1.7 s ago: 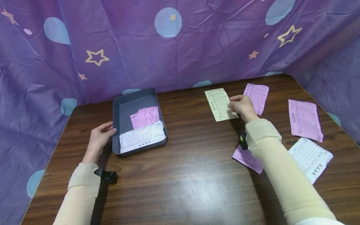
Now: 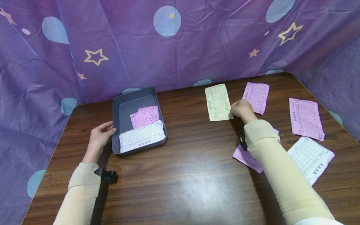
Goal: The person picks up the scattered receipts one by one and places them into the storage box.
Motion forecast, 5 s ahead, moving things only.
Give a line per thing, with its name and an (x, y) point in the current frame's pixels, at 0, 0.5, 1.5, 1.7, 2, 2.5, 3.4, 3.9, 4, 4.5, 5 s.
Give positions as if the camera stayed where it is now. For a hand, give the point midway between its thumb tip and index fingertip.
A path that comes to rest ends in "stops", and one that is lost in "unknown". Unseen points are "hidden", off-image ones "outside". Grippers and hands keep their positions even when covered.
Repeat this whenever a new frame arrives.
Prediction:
yellow receipt: (218, 103) (212, 97) (177, 105) (173, 108) (164, 111) (150, 115) (146, 123) (146, 125) (146, 125) (142, 129) (142, 129)
right hand: (235, 112) (225, 105) (194, 110) (189, 112) (182, 116) (168, 121) (161, 127) (161, 128) (161, 128) (166, 124) (191, 114)

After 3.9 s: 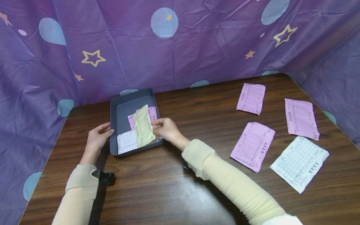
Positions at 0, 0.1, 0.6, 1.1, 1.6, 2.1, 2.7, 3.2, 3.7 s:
right hand: (159, 129) (159, 129) (164, 124) (189, 115) (230, 110) (257, 112) (263, 118) (265, 122) (262, 124)

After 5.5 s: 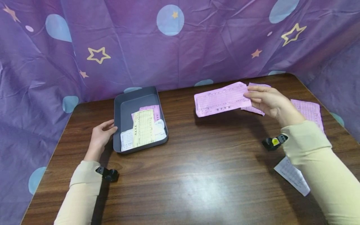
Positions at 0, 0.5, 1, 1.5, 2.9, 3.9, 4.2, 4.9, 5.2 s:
pink receipt: (222, 100) (188, 104) (158, 116) (145, 126) (141, 134) stops
right hand: (248, 93) (214, 99) (184, 109) (169, 119) (165, 124) (218, 98) (235, 95) (259, 98) (263, 102)

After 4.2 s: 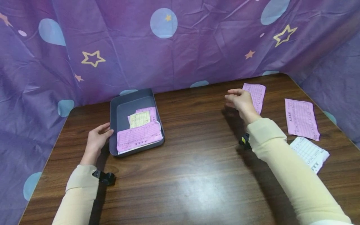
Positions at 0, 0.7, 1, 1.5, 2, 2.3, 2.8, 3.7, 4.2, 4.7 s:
pink receipt: (255, 96) (255, 96) (255, 96) (255, 96) (250, 97) (248, 98) (239, 104) (240, 102) (235, 96) (209, 95)
right hand: (230, 95) (253, 98) (257, 102) (259, 105) (260, 106) (259, 108) (257, 108) (257, 111) (247, 105) (223, 103)

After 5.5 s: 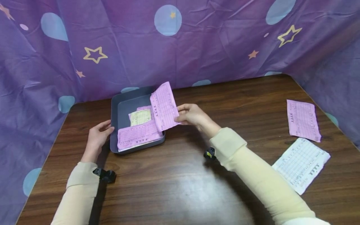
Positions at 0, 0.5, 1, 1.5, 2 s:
pink receipt: (164, 108) (149, 117) (150, 121) (150, 123) (149, 125)
right hand: (180, 115) (164, 125) stops

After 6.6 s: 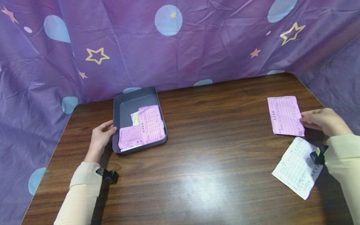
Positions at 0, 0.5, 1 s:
pink receipt: hidden (278, 108) (254, 101)

